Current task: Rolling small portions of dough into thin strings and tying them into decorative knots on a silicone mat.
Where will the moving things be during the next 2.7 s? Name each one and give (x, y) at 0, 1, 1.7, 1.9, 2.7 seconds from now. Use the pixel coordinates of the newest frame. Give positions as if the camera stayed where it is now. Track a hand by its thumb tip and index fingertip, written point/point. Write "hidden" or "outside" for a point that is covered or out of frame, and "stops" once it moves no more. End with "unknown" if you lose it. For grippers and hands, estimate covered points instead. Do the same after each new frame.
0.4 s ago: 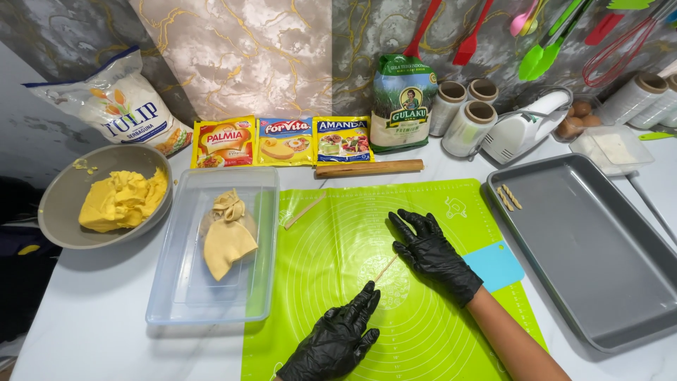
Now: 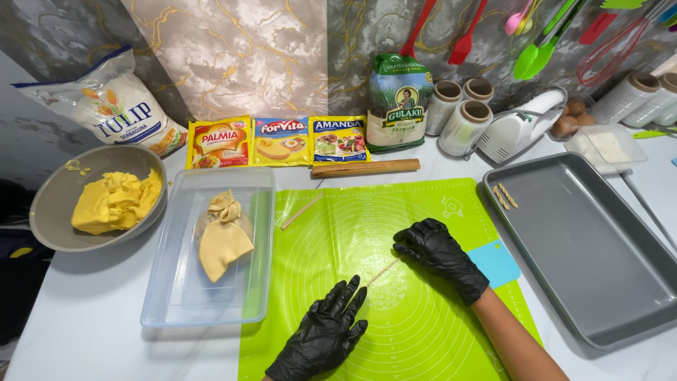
thin dough string: (382, 272) (384, 278) (392, 276) (397, 274) (387, 259)
left hand: (362, 325)/(363, 289) (367, 351)/(365, 310) (367, 318)/(395, 306) (376, 312)/(400, 303) (392, 250)/(394, 221)
right hand: (396, 249)/(397, 240) (409, 280)/(403, 244) (407, 257)/(387, 236) (406, 247)/(393, 239) (401, 256)/(389, 245)

